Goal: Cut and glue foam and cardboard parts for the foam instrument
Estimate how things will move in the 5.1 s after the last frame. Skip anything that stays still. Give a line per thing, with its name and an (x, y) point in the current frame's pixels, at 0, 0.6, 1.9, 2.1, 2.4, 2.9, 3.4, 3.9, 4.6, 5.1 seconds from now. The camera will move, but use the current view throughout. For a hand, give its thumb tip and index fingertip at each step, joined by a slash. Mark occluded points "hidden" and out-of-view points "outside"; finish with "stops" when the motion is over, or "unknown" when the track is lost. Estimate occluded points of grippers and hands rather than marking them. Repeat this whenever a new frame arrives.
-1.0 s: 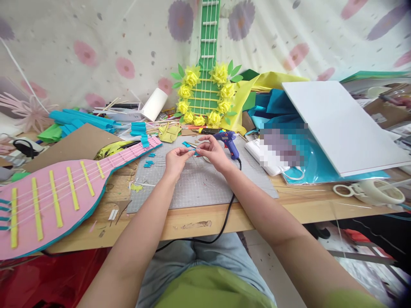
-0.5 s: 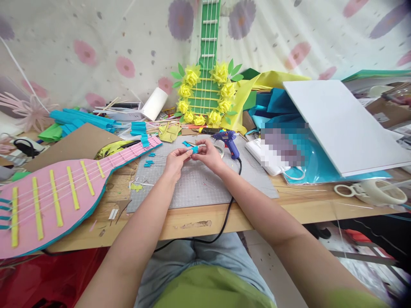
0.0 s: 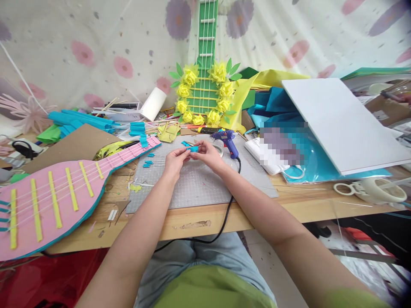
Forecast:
purple hot glue gun: (227, 139) (227, 139) (227, 139) (227, 137) (227, 136) (214, 136) (208, 143) (208, 143) (209, 141) (216, 134)
small blue foam wrapping piece: (194, 149) (192, 149) (193, 151) (185, 145) (180, 142) (180, 142) (182, 143) (183, 143) (185, 145) (186, 146)
left hand: (193, 150)/(190, 149) (193, 150)/(190, 149) (193, 151)/(190, 151) (185, 147)/(181, 148) (180, 145)/(176, 146) (179, 145)/(176, 146) (181, 145)/(177, 146) (183, 145)/(179, 146) (187, 147)/(183, 147) (187, 147)/(183, 147)
right hand: (191, 154)/(195, 147) (192, 149)/(196, 150) (195, 145)/(200, 146) (216, 132)/(218, 134) (222, 137)/(232, 133) (209, 143)/(212, 149) (201, 151)/(203, 151) (200, 151)/(203, 152) (201, 149)/(202, 147) (208, 139)/(213, 149)

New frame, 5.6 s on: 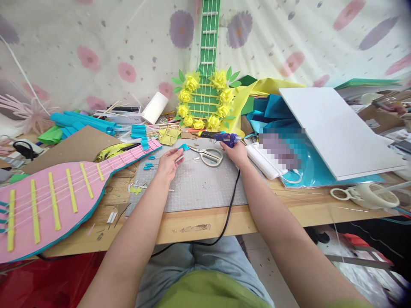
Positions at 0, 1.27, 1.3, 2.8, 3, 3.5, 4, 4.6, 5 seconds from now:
small blue foam wrapping piece: (183, 148) (191, 151) (192, 152) (185, 152) (186, 152) (195, 151) (181, 145) (172, 142) (177, 144)
left hand: (185, 149)/(179, 150) (193, 154)/(188, 153) (193, 154)/(188, 152) (184, 152)/(174, 154) (184, 152)/(175, 152) (192, 154)/(185, 152) (180, 150)/(173, 151) (170, 147)/(164, 148) (175, 148)/(169, 148)
right hand: (221, 142)/(225, 148) (191, 158)/(197, 147) (191, 158)/(198, 147) (198, 149)/(200, 148) (195, 149)/(196, 155) (193, 152)/(196, 158) (207, 159)/(209, 154) (202, 159)/(208, 151) (199, 163)/(204, 158)

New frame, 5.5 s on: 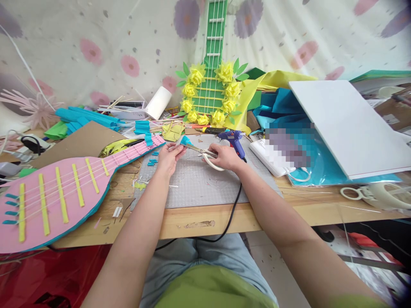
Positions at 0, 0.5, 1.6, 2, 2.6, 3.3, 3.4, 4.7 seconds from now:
white-handled scissors: (207, 155) (207, 155) (211, 151) (211, 153) (219, 153) stops
small blue foam wrapping piece: (184, 140) (185, 141) (188, 151) stops
left hand: (182, 146)/(175, 145) (184, 146)/(174, 146) (183, 145)/(172, 147) (181, 146)/(171, 147) (191, 148)/(179, 149) (188, 145)/(175, 148) (188, 143)/(177, 147) (109, 145)/(121, 152)
right hand: (204, 159)/(210, 156) (204, 159)/(211, 155) (209, 153)/(215, 152) (211, 152)/(215, 148) (199, 155)/(197, 155) (199, 155)/(197, 157) (199, 155)/(197, 156) (189, 150)/(187, 150)

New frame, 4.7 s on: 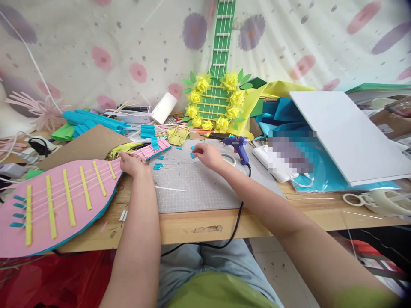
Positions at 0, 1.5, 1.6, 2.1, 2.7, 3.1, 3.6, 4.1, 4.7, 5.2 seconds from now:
small blue foam wrapping piece: (193, 156) (193, 156) (193, 156) (193, 156) (194, 157) (198, 159) (196, 157) (195, 159) (199, 165) (198, 165)
short white tube: hidden hidden hidden hidden (202, 163) (200, 162) (196, 161) (188, 153) (177, 151) (182, 149)
left hand: (118, 148)/(129, 155) (180, 149)/(178, 152) (186, 152)/(183, 155) (191, 153)/(191, 155) (195, 152)/(192, 154) (200, 155)/(196, 156) (198, 152)/(194, 154) (194, 150)/(194, 152) (186, 144)/(180, 147) (188, 145)/(182, 148)
right hand: (195, 154)/(193, 154) (204, 162)/(203, 161) (204, 161)/(203, 160) (212, 154)/(210, 156) (205, 157)/(207, 158) (202, 158)/(206, 158) (199, 156)/(202, 157) (204, 151)/(208, 154) (203, 162)/(198, 154) (203, 164)/(197, 161)

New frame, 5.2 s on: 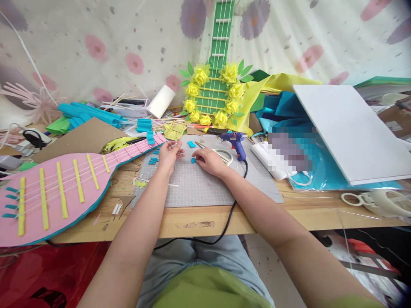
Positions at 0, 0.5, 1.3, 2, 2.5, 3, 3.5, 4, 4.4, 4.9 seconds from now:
small blue foam wrapping piece: (193, 161) (196, 150) (195, 151) (197, 152) (199, 151) (201, 149) (204, 151) (202, 149) (202, 157) (202, 157)
short white tube: (177, 144) (188, 151) (185, 151) (187, 151) (194, 151) (195, 150) (196, 152) (193, 146) (188, 145) (188, 144)
left hand: (183, 140)/(177, 143) (198, 152)/(191, 149) (195, 150)/(193, 157) (193, 150)/(191, 156) (198, 153)/(197, 145) (197, 152)/(197, 154) (196, 150)/(195, 154) (193, 149)/(194, 152) (188, 149)/(192, 151) (187, 149)/(189, 149)
right hand: (198, 160)/(192, 157) (201, 154)/(197, 146) (199, 154)/(193, 146) (198, 150)/(200, 145) (202, 149)/(203, 143) (200, 149)/(202, 142) (199, 149)/(203, 144) (200, 151)/(201, 144) (208, 146)/(205, 136) (230, 146)/(238, 147)

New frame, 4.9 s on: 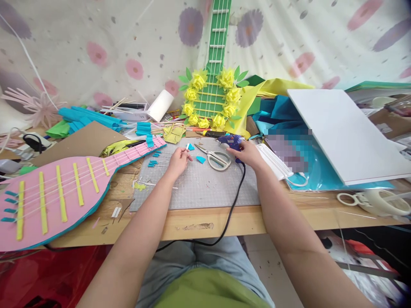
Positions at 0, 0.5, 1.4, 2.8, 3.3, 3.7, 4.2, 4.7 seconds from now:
purple hot glue gun: (232, 142) (218, 145) (214, 149) (214, 149) (224, 142) (234, 142) stops
right hand: (228, 149)/(236, 150) (213, 151)/(216, 156) (207, 155)/(208, 151) (208, 155)/(208, 150) (217, 148)/(219, 149) (228, 145)/(234, 147) (200, 162)/(198, 152) (203, 156)/(208, 150)

